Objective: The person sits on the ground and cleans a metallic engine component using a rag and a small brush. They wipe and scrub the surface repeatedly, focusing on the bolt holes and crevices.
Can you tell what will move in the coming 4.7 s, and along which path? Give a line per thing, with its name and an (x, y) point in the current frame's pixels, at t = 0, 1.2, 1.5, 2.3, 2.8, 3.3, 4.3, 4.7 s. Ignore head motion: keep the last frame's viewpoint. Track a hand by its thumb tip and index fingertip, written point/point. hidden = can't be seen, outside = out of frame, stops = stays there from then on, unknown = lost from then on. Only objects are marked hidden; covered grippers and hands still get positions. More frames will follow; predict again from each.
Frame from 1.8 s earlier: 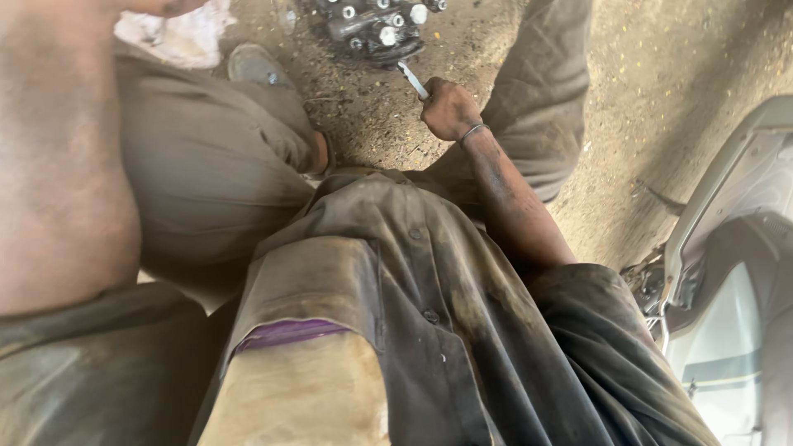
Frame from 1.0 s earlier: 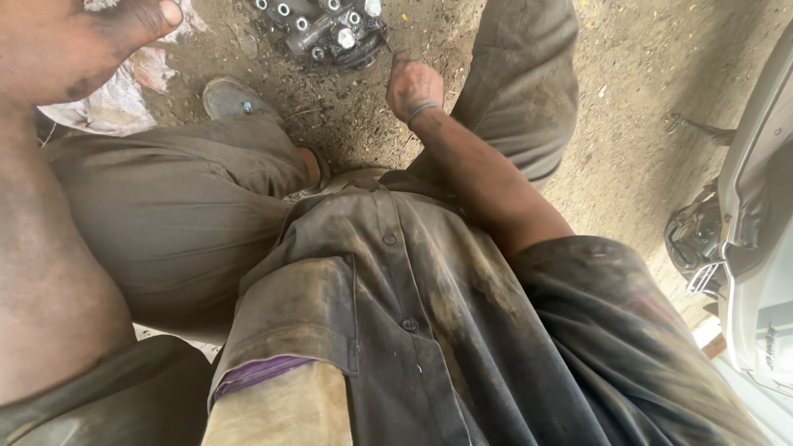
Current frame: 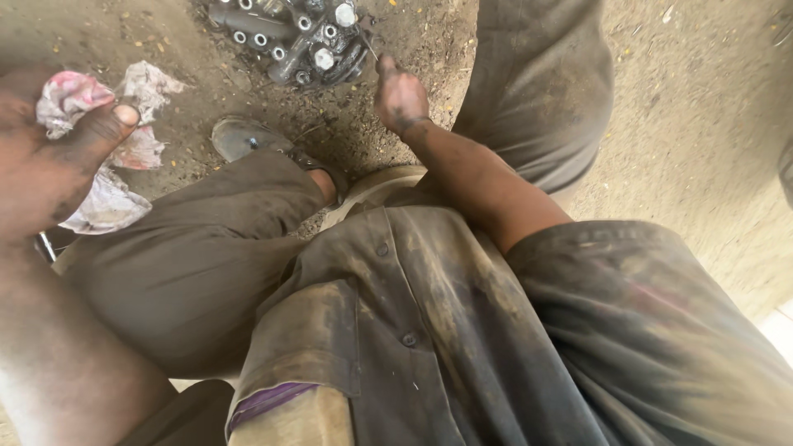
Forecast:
dark metal engine component: (297, 35) (297, 35) (297, 35) (297, 35) (293, 54) (293, 47) (282, 43) (298, 48)
white and pink rag: (120, 149) (131, 152) (202, 138) (293, 133) (276, 129) (273, 112) (252, 128) (295, 132)
yellow-handled scraper blade: (377, 57) (378, 49) (378, 47) (373, 61) (374, 70) (348, 98) (376, 38) (375, 66)
left hand: (131, 106)/(111, 108) (152, 116)/(112, 106) (237, 123)/(208, 103) (312, 82)/(294, 84) (279, 61)/(255, 59) (279, 61)/(257, 61) (233, 75)/(225, 99) (268, 71)/(275, 99)
right hand: (394, 76)/(387, 75) (421, 63)/(423, 61) (381, 53)/(377, 52) (373, 64)/(363, 79) (370, 77)/(376, 86) (353, 108)/(359, 107) (366, 58)/(366, 48) (355, 51)/(365, 55)

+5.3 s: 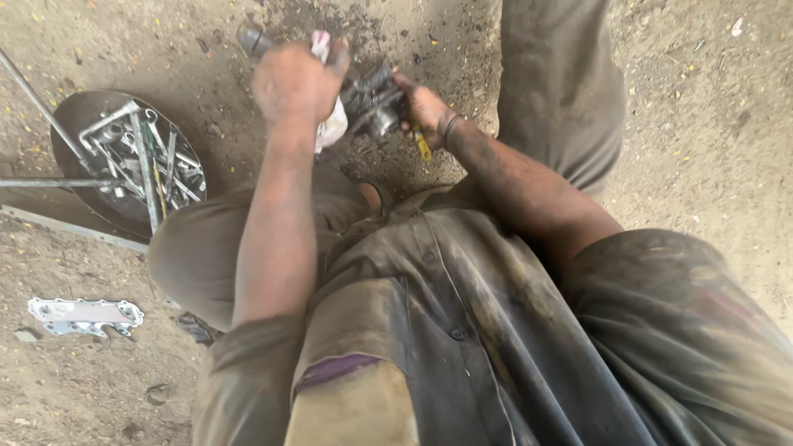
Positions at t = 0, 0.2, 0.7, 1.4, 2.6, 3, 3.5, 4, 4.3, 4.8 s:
dark metal engine component: (352, 89) (353, 83) (354, 98) (361, 85) hidden (339, 64) (320, 59) (337, 58) (340, 64) (345, 78)
white and pink rag: (331, 118) (335, 111) (335, 137) (359, 135) hidden (347, 100) (334, 94) (347, 100) (346, 109) (347, 129)
yellow-handled scraper blade: (418, 134) (424, 97) (422, 76) (440, 113) (436, 89) (426, 71) (440, 87) (423, 74) (429, 61) (432, 67)
left hand: (342, 38)/(307, 70) (346, 31)/(309, 63) (343, 70)/(306, 67) (359, 59)/(330, 71) unknown
right hand: (396, 66)/(386, 97) (413, 56)/(404, 78) (429, 79)/(424, 77) (407, 104)/(415, 99) (401, 72)/(409, 73) (409, 83)/(420, 84) (406, 94)/(418, 97) (393, 58)/(406, 64) (399, 53)/(401, 51) (410, 54)/(412, 58)

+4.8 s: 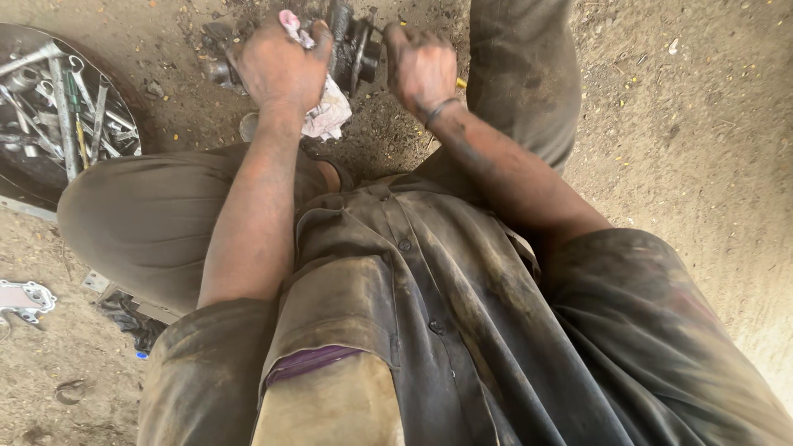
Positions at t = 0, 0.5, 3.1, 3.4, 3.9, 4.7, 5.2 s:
dark metal engine component: (335, 52) (331, 52) hidden (321, 28) (320, 31) (284, 39) (273, 36)
white and pink rag: (326, 109) (312, 112) hidden (325, 84) (320, 101) (289, 107) (275, 101)
yellow-handled scraper blade: (419, 57) (419, 71) (412, 47) (420, 107) (359, 79) (327, 86) (322, 82)
right hand: (398, 40)/(400, 44) (401, 66)/(403, 67) (419, 60)/(415, 60) (431, 126)/(420, 90) (358, 88)/(358, 88) (322, 103)/(329, 85) (350, 97)/(342, 85)

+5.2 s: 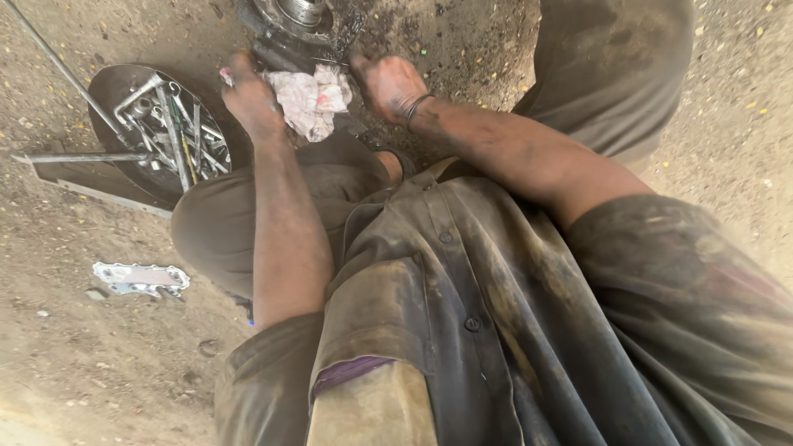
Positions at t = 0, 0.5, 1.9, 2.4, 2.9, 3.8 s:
dark metal engine component: (294, 35) (305, 44) (305, 50) (309, 44) (304, 45) (296, 45)
white and pink rag: (307, 99) (308, 112) (308, 119) (307, 112) (308, 119) (309, 112)
yellow-handled scraper blade: (351, 68) (348, 93) (349, 120) (337, 113) (353, 132) (360, 102)
right hand: (381, 78)/(372, 66) (349, 107)/(355, 102) (357, 127)/(362, 134) (346, 125)/(351, 121) (353, 132)/(360, 134) (366, 126)/(376, 102)

